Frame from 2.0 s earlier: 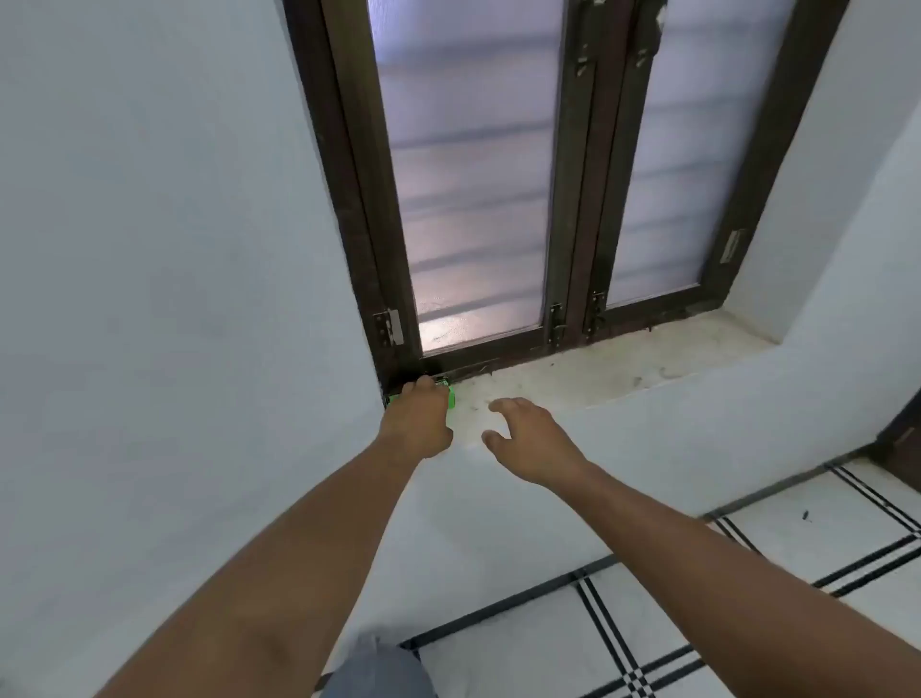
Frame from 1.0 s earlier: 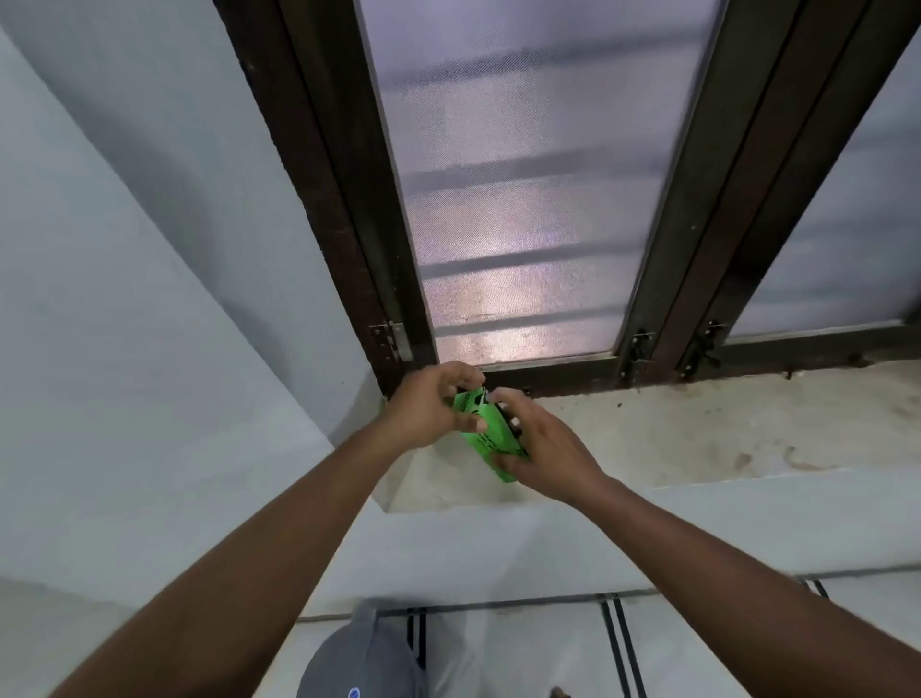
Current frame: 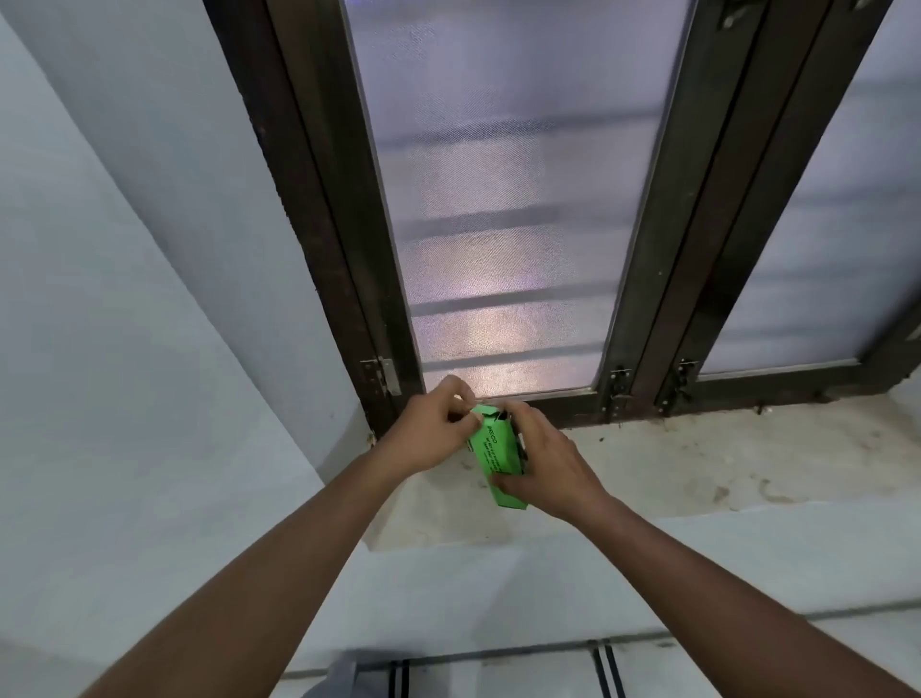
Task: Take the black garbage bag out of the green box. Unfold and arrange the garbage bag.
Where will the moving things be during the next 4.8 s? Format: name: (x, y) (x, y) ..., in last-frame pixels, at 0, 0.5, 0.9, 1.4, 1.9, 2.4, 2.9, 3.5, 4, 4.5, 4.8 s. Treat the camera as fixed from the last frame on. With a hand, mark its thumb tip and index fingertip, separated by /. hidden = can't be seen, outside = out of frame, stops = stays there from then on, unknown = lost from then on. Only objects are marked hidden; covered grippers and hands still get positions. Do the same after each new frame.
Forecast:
green cardboard box: (498, 455) (483, 452) (465, 447) (478, 420) (460, 368) (442, 444) (386, 455) stops
roll of black garbage bags: hidden hidden hidden hidden hidden (535, 431) (508, 460) (488, 452) (481, 462) (478, 456) (473, 460)
left hand: (477, 414)/(473, 407) (473, 408)/(478, 407) (481, 416)/(463, 406) (511, 443)/(507, 401) (513, 426)/(550, 408) (457, 469)/(470, 421) (518, 448)/(522, 438) (514, 438)/(512, 449) (494, 429)/(509, 444) (488, 448)/(506, 448) (479, 441)/(498, 445)
right hand: (494, 480)/(494, 407) (483, 480)/(488, 392) (473, 447)/(488, 405) (512, 438)/(504, 440) (536, 430)/(519, 414) (563, 443)/(561, 429) (542, 439)/(528, 433) (521, 443)/(516, 426) (520, 447)/(504, 429) (507, 447)/(501, 425) (505, 435)/(496, 437)

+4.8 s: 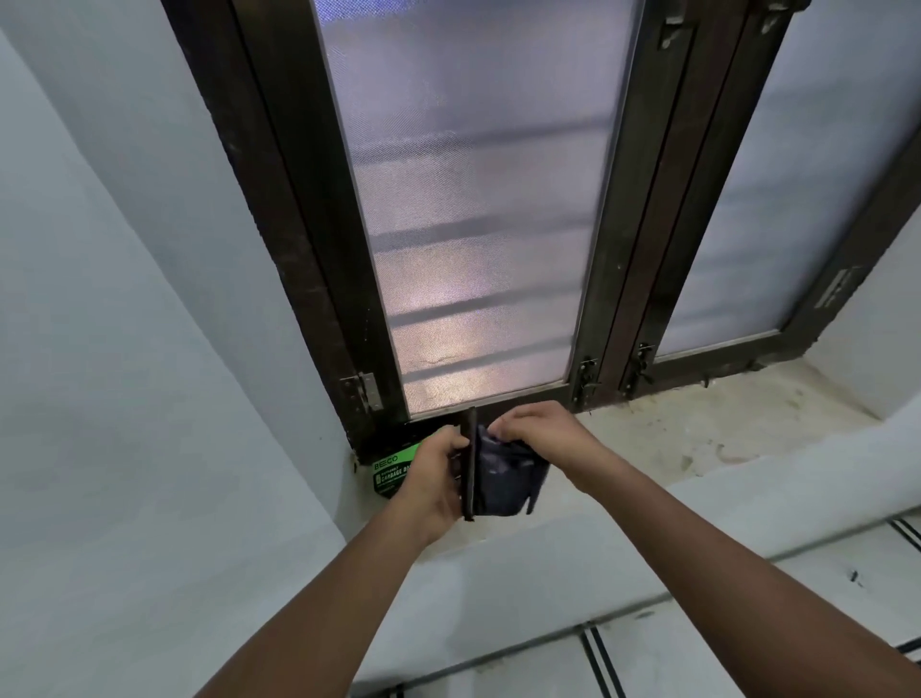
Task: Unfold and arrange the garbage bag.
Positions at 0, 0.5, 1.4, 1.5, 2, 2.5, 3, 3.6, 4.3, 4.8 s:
roll of black garbage bags: (469, 463) (468, 456) (468, 453) (463, 451) (454, 454) (450, 452) (449, 454) stops
black garbage bag: (511, 475) (517, 474) (534, 475) (531, 474) (522, 462) (523, 465) (520, 467) (523, 473) (519, 475) (514, 478)
left hand: (472, 443)/(491, 445) (475, 441)/(487, 443) (485, 442)/(488, 443) (484, 449)/(487, 445) (475, 447)/(483, 439) (471, 445)/(477, 439) (465, 443)/(479, 438) (468, 438)/(476, 438) stops
right hand: (498, 434)/(489, 437) (526, 445)/(490, 440) (516, 441)/(494, 423) (529, 444)/(486, 421) (486, 439)/(514, 431) (517, 444)/(500, 429) (476, 440)/(505, 423) (512, 444)/(482, 430) (488, 436)/(482, 430) (475, 434)/(483, 426)

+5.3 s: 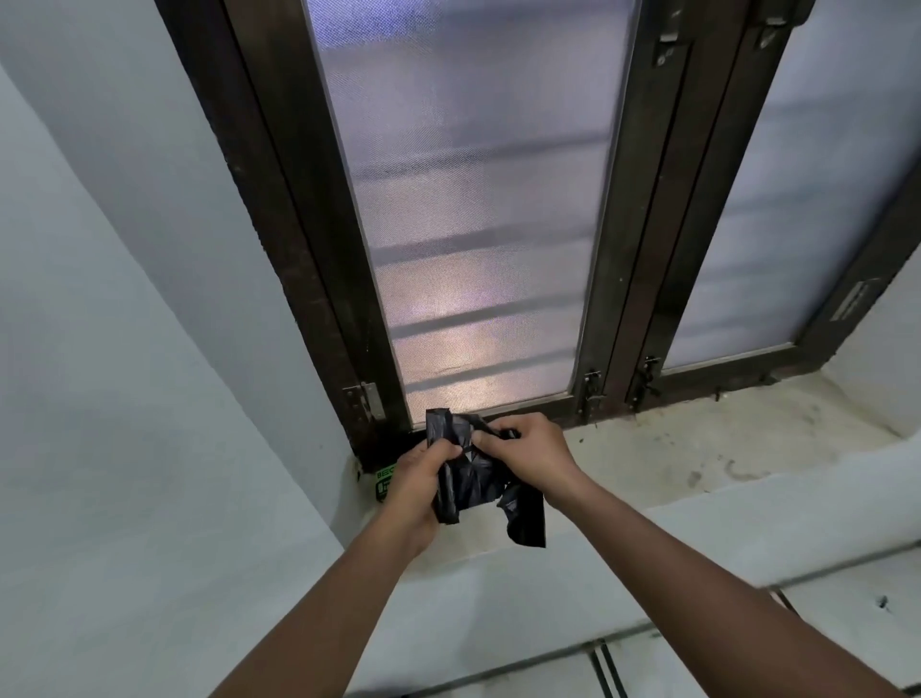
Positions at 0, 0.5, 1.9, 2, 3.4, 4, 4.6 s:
roll of black garbage bags: (443, 466) (453, 456) (451, 415) (456, 413) (468, 462) (538, 451) (536, 442)
black garbage bag: (511, 489) (522, 489) (537, 512) (540, 512) (541, 456) (541, 500) (541, 500)
left hand: (462, 451)/(471, 440) (462, 434)/(471, 425) (458, 423)/(465, 428) (465, 421)/(472, 426) (471, 462)/(477, 467) (532, 466)/(530, 456) (517, 466)/(513, 440)
right hand: (473, 432)/(480, 433) (477, 443)/(483, 447) (492, 444)/(479, 451) (489, 441)/(475, 448) (548, 478)/(560, 408) (567, 443)/(558, 436) (554, 450)/(547, 431)

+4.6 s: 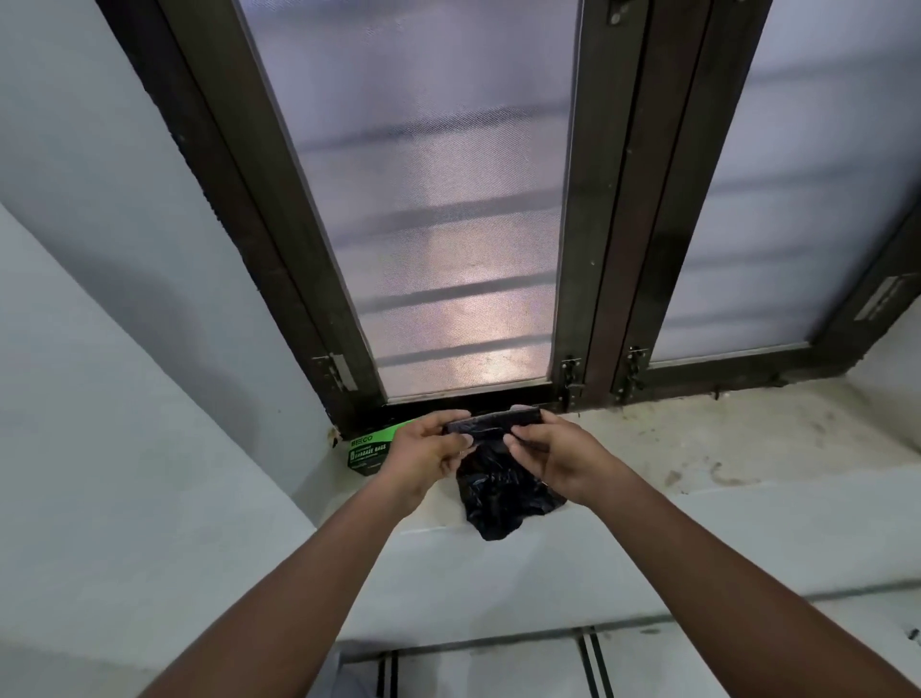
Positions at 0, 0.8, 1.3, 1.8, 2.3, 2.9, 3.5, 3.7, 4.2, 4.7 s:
green cardboard box: (373, 449) (423, 451) (412, 458) (402, 445) (408, 450) (403, 450) (411, 445) (411, 452) (383, 460) (385, 464)
roll of black garbage bags: (494, 425) (472, 411) (442, 405) hidden hidden hidden hidden hidden hidden hidden
black garbage bag: (504, 491) (504, 491) (504, 491) (504, 491) (504, 491) (504, 491) (504, 491) (504, 491) (492, 483) (489, 532)
left hand: (470, 446)/(471, 421) (415, 416)/(425, 418) (426, 441)/(420, 397) (393, 448)/(384, 416) (388, 444)/(385, 427) (389, 453)/(380, 423) (353, 410)/(348, 416) (351, 455)/(356, 444) (398, 474)/(403, 463) (453, 506)/(470, 499)
right hand: (512, 434)/(508, 415) (477, 402)/(488, 406) (452, 401)/(456, 386) (407, 418)/(413, 404) (392, 414)/(388, 411) (387, 426)/(393, 431) (412, 454)/(437, 440) (423, 446)/(429, 434) (485, 468)/(476, 445) (499, 501)/(482, 464)

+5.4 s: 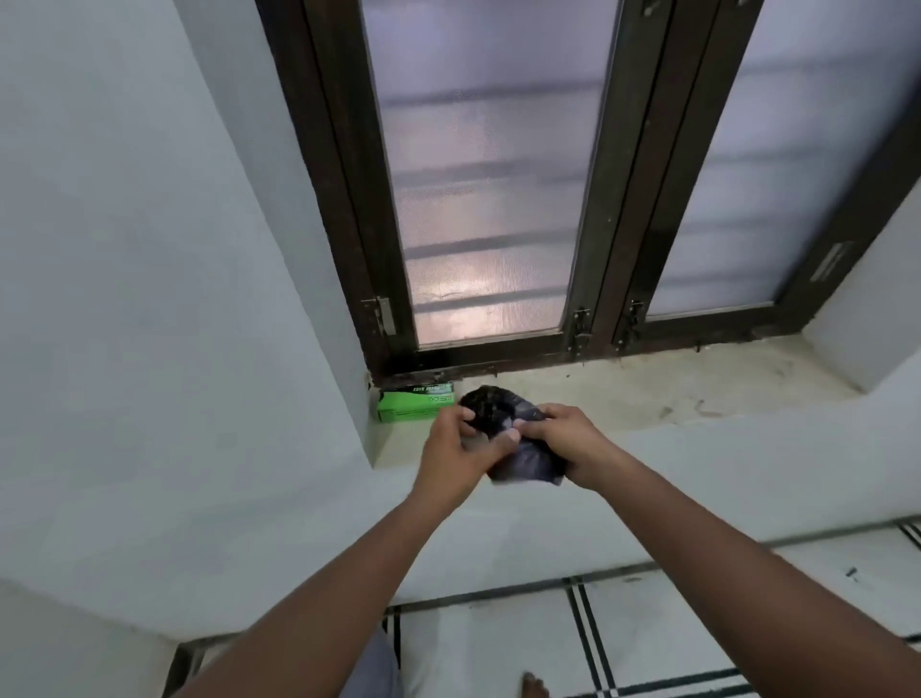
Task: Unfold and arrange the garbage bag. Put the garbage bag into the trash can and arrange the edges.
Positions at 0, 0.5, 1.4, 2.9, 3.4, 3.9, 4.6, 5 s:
black garbage bag: (511, 436) outside hidden hidden hidden hidden hidden hidden
left hand: (515, 435)/(476, 419) (420, 546)/(435, 560) outside outside outside outside outside outside
right hand: (514, 429)/(516, 428) (465, 544)/(472, 543) outside outside outside outside outside outside

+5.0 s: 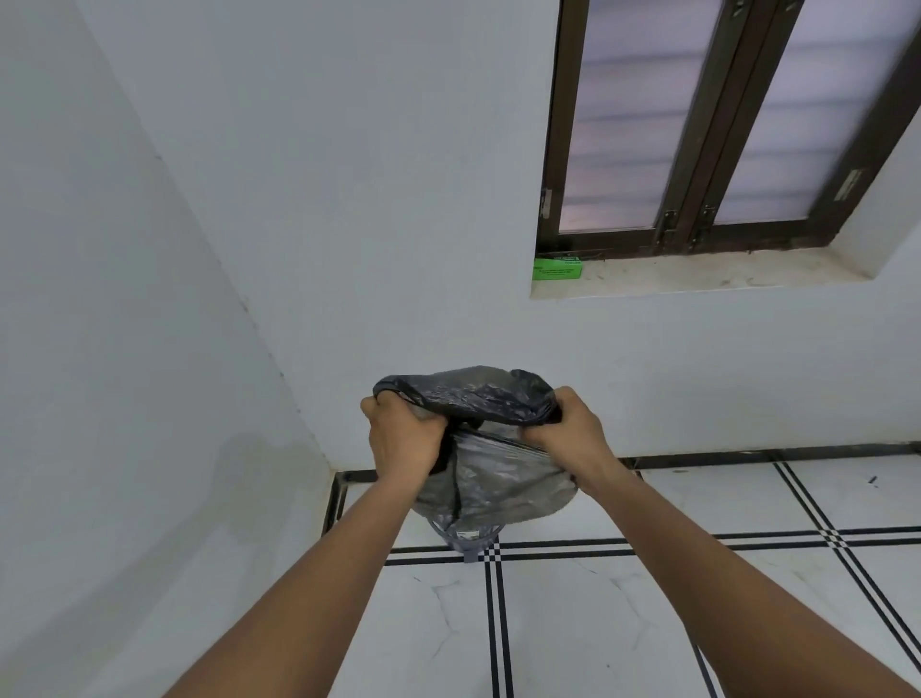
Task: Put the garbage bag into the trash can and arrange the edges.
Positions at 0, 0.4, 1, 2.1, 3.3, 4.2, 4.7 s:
black garbage bag: (482, 443) (480, 451) (478, 380) (495, 511) (463, 361) (483, 458) (466, 439)
left hand: (443, 414)/(407, 405) (362, 460)/(364, 400) (407, 436)/(390, 372) (413, 511)/(416, 492) (376, 364)/(365, 321) (401, 422)/(398, 402) (391, 395)/(388, 374)
right hand: (515, 435)/(531, 410) (585, 465)/(577, 432) (556, 417)/(559, 352) (565, 502)/(566, 500) (546, 342)/(546, 310) (548, 414)/(548, 398) (542, 377)/(537, 368)

